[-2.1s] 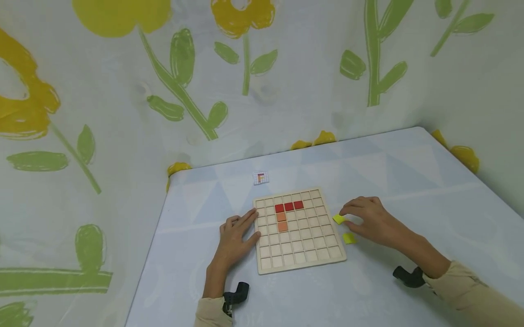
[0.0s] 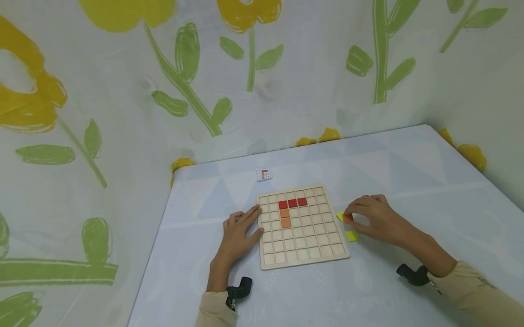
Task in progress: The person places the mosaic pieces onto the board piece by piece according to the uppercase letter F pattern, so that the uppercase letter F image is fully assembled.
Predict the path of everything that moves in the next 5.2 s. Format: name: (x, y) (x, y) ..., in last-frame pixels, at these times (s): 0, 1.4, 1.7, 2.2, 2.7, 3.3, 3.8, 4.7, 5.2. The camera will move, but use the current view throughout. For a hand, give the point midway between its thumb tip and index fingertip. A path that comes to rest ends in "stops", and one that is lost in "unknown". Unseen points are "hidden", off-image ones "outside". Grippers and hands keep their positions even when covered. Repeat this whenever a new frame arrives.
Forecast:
orange square mosaic tile: (348, 219) (302, 227) (294, 229) (289, 234) stops
right hand: (348, 224) (301, 230) (293, 232) (287, 237) (285, 236) (288, 236) (292, 232) (308, 231) (316, 233)

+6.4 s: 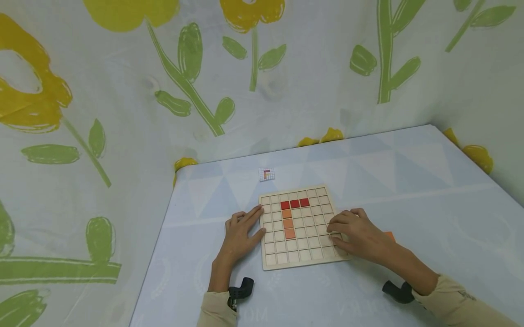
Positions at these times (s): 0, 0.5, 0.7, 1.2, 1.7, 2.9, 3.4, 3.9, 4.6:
right hand: (329, 238) (333, 239) (336, 239) (342, 240) (347, 243) (358, 248) (365, 248) (374, 250) (384, 243)

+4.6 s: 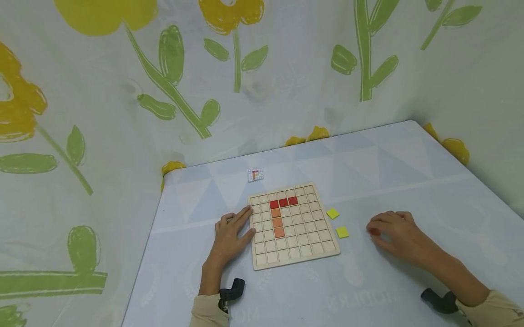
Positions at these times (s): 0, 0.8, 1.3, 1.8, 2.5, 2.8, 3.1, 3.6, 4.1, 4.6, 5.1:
orange square mosaic tile: (373, 232) (371, 230) (365, 229) (359, 230) (351, 231) (348, 231) (344, 231) (338, 232) (330, 232) (323, 234) (317, 236)
right hand: (370, 236) (370, 233) (359, 231) (357, 233) (350, 235) (346, 235) (342, 235) (336, 235) (328, 236) (321, 237) (314, 238)

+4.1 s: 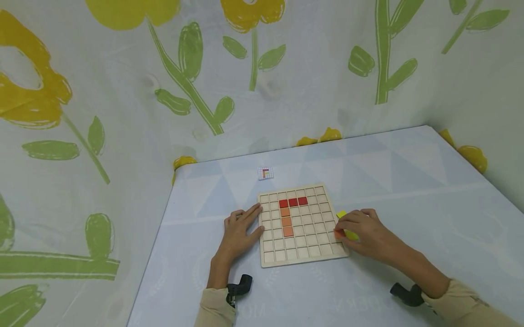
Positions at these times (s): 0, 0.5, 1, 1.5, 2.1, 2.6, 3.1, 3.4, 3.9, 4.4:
orange square mosaic tile: (340, 234) (333, 235) (326, 237) (317, 239) (308, 240) (299, 242) (292, 243) stops
right hand: (338, 237) (331, 238) (324, 239) (315, 241) (305, 242) (296, 244) (289, 244) (288, 245) (301, 238) (327, 225)

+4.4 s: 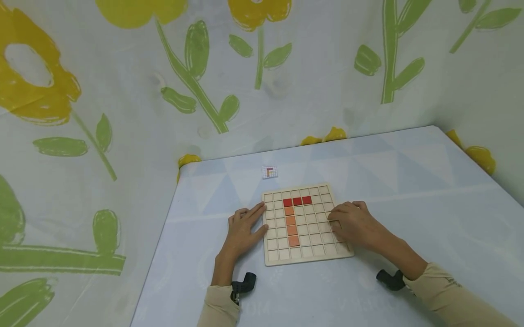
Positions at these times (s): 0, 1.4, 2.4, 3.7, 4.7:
yellow square mosaic tile: hidden (345, 215) (320, 216) (301, 220) (301, 219)
right hand: (331, 224) (346, 216) (320, 218) (301, 221) (310, 220)

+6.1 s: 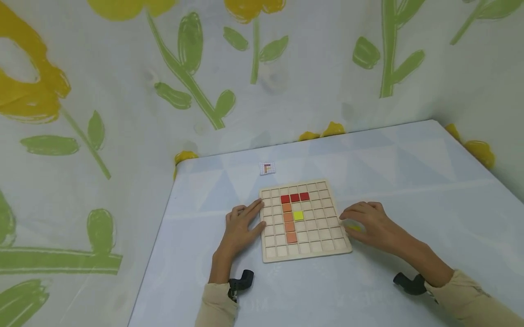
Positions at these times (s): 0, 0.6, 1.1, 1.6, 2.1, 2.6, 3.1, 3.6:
yellow square mosaic tile: (354, 228) (353, 231) (347, 225) (334, 217) (323, 213) (314, 214) (306, 214) (306, 214)
right hand: (343, 227) (354, 233) (348, 227) (333, 220) (323, 217) (314, 215) (308, 215) (308, 214)

